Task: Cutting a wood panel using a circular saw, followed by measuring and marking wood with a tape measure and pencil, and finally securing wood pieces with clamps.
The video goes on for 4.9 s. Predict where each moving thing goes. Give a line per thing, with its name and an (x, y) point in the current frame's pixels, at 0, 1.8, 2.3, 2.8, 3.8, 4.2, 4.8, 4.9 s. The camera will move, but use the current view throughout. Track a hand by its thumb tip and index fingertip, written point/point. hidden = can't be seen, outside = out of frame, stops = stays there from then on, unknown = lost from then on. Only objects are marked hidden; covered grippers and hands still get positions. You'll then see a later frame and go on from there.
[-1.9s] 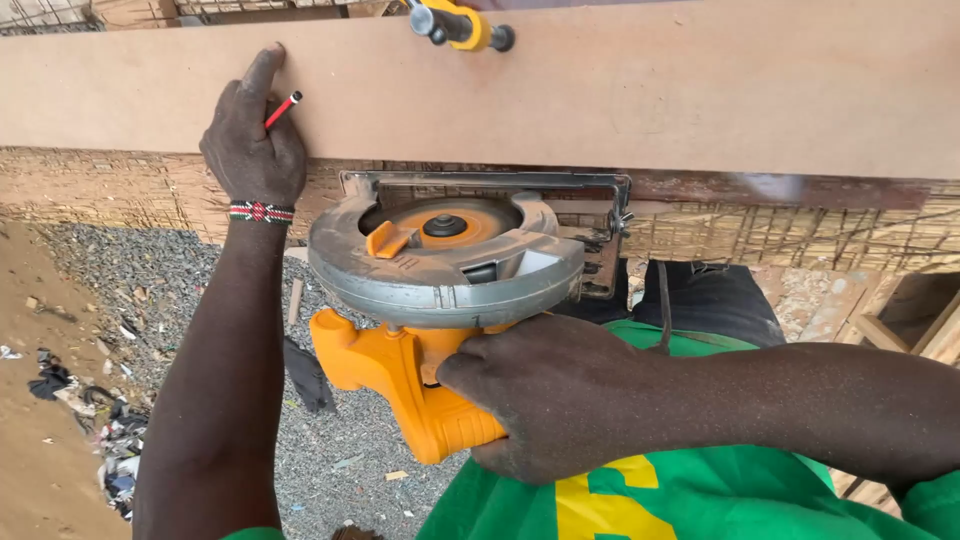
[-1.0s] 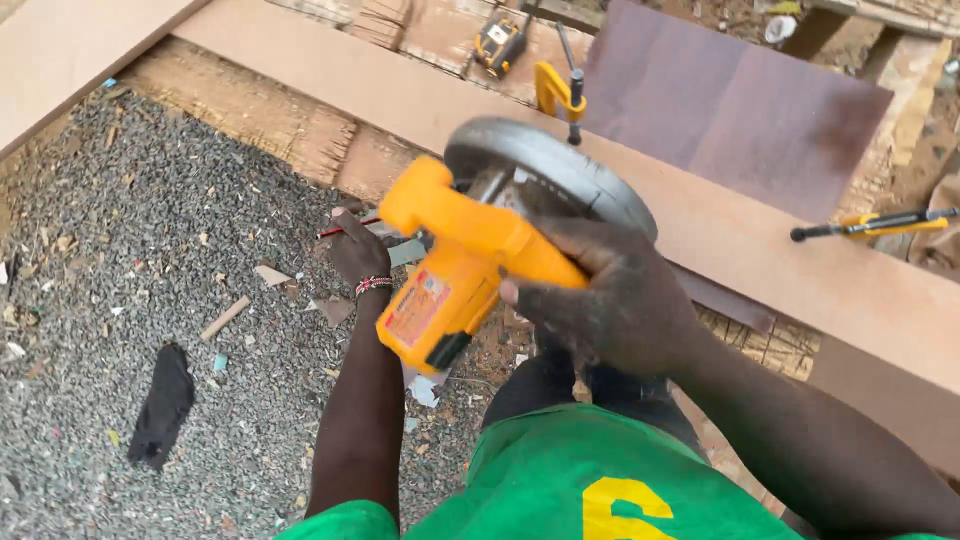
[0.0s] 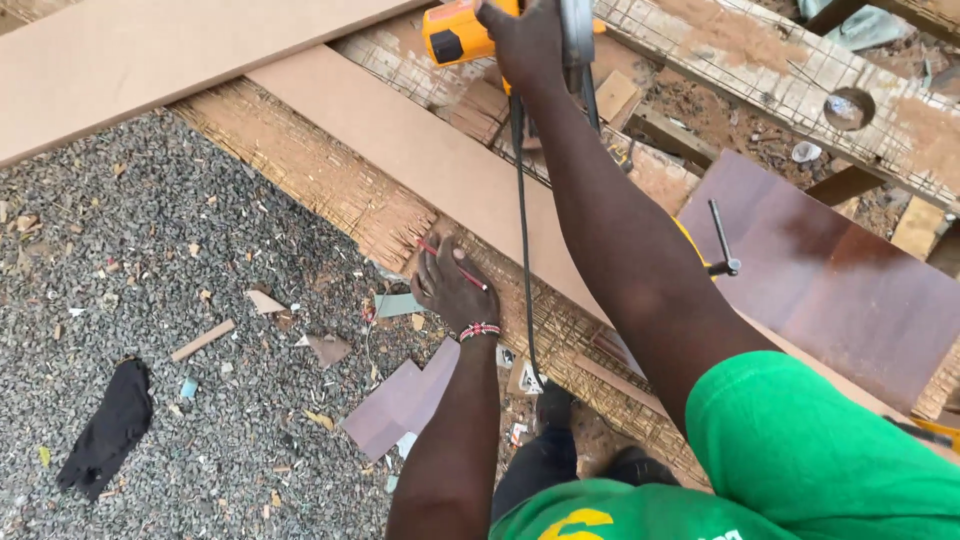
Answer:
red pencil: (454, 267) hidden hidden hidden (775, 448) (923, 487) (823, 482) (829, 488)
yellow C-clamp: (938, 432) (918, 411) outside outside outside outside (902, 424) (921, 435)
right hand: (481, 4)/outside outside outside outside outside outside (918, 440)/(911, 436) (937, 449)/(936, 451)

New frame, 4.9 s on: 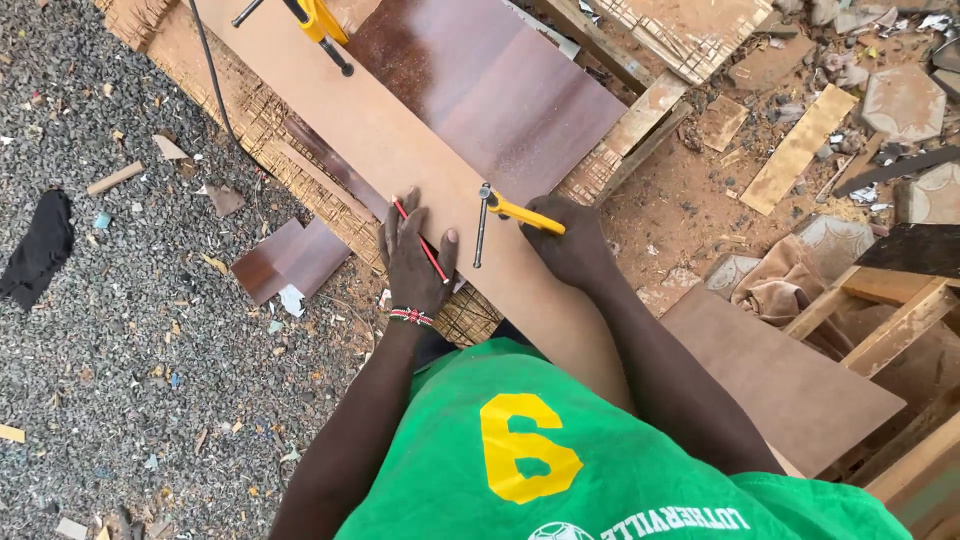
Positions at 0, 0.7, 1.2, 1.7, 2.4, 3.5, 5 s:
red pencil: (423, 243) (424, 240) (386, 292) (246, 125) (344, 3) outside (392, 150)
yellow C-clamp: (519, 214) (741, 105) outside (666, 1) stops
yellow C-clamp: (318, 23) (318, 23) (318, 23) (318, 23) (357, 26) outside outside
glossy reddish-brown wood panel: (480, 102) (480, 102) (480, 102) (480, 102) (480, 102) (480, 102) (476, 79)
left hand: (453, 231)/(427, 213) (442, 231)/(426, 211) (395, 276)/(399, 260) (244, 95)/(262, 75) (349, 34)/(350, 26) outside (393, 135)/(406, 135)
right hand: (523, 224)/(524, 228) (726, 110)/(748, 109) (639, 48)/outside (554, 182)/(572, 184) (521, 187)/(526, 208) (512, 198)/(531, 214) (520, 31)/(544, 58)

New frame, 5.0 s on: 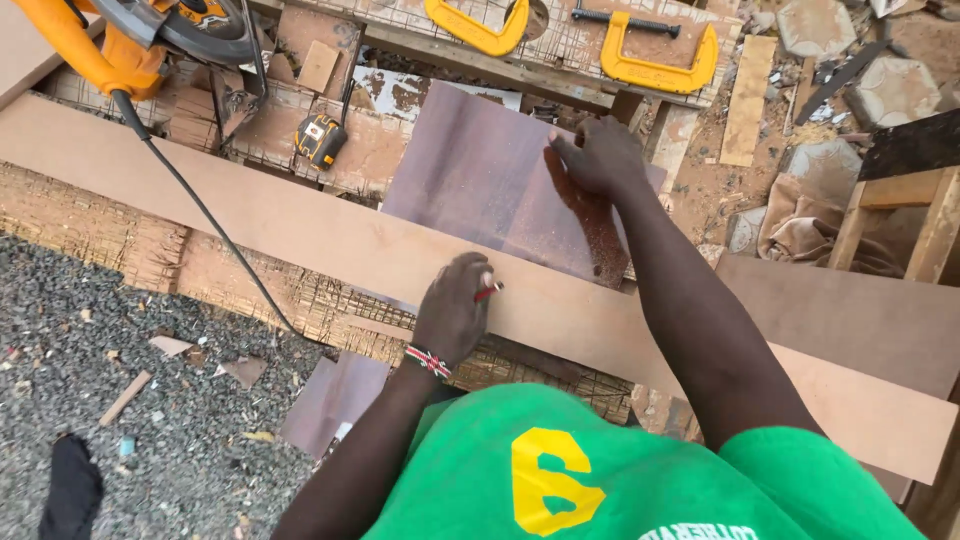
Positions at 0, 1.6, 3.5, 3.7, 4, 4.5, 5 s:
red pencil: (487, 293) hidden outside outside outside outside outside
glossy reddish-brown wood panel: (510, 187) outside outside outside outside outside outside
left hand: (486, 281)/(491, 272) (861, 527)/(826, 468) outside outside outside outside outside
right hand: (555, 139)/(577, 150) outside outside outside unknown

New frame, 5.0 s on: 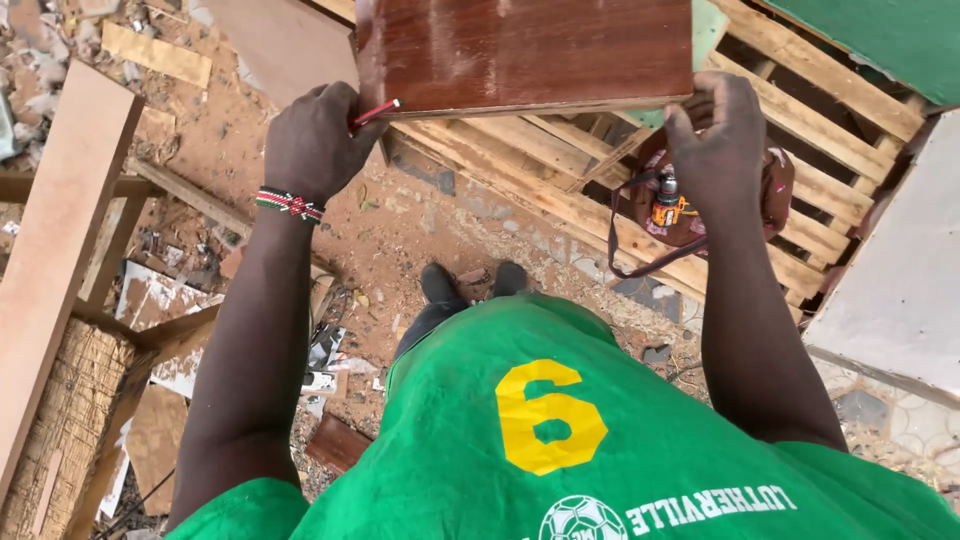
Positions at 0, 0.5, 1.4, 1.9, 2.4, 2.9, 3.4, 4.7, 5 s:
red pencil: (375, 112) (375, 110) (349, 104) (336, 69) outside outside outside outside outside
glossy reddish-brown wood panel: (525, 37) (526, 41) (523, 27) (524, 0) outside outside outside outside outside
left hand: (387, 117)/(351, 126) (383, 118)/(356, 122) (374, 91)/(355, 64) (358, 70)/(352, 56) outside outside outside outside outside
right hand: (672, 113)/(685, 91) (678, 107)/(684, 108) (662, 107)/(693, 74) (684, 71)/(689, 43) outside outside outside outside outside

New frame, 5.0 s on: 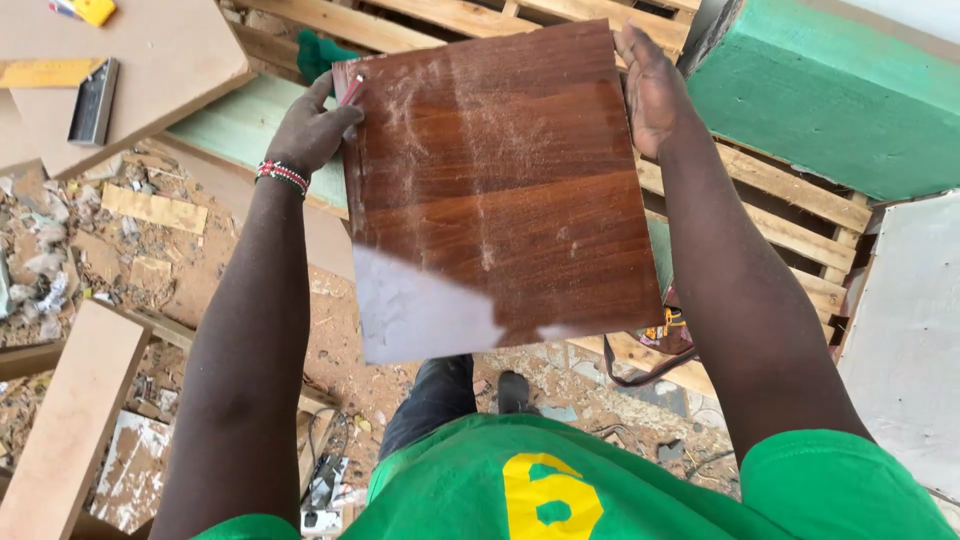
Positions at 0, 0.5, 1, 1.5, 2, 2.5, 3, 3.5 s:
red pencil: (351, 91) (340, 247) (356, 338) (338, 350) (344, 354) (357, 457) outside outside
glossy reddish-brown wood panel: (495, 192) (493, 216) (502, 251) (500, 264) (504, 280) (498, 278) (498, 278) hidden
left hand: (353, 113)/(361, 80) (354, 252)/(351, 271) (371, 342)/(360, 317) (365, 352)/(358, 332) (372, 357)/(361, 329) (372, 457)/(397, 425) outside/(349, 532) outside
right hand: (630, 25)/(606, 31) (660, 233)/(654, 207) (643, 353)/(658, 304) (629, 360)/(658, 307) (632, 363)/(646, 315) (529, 433)/(524, 418) outside outside

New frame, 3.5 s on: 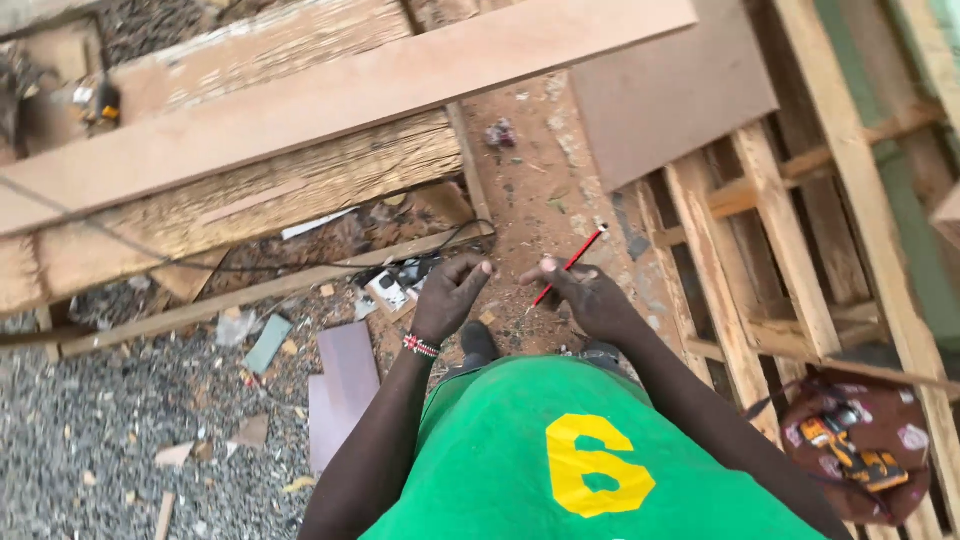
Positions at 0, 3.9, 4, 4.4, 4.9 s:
red pencil: (569, 266) (257, 52) (255, 61) (243, 46) (226, 72)
right hand: (547, 265)/(528, 285) (249, 86)/(243, 80) (239, 91)/(243, 83) (216, 58)/(213, 64) (206, 57)/(211, 112)

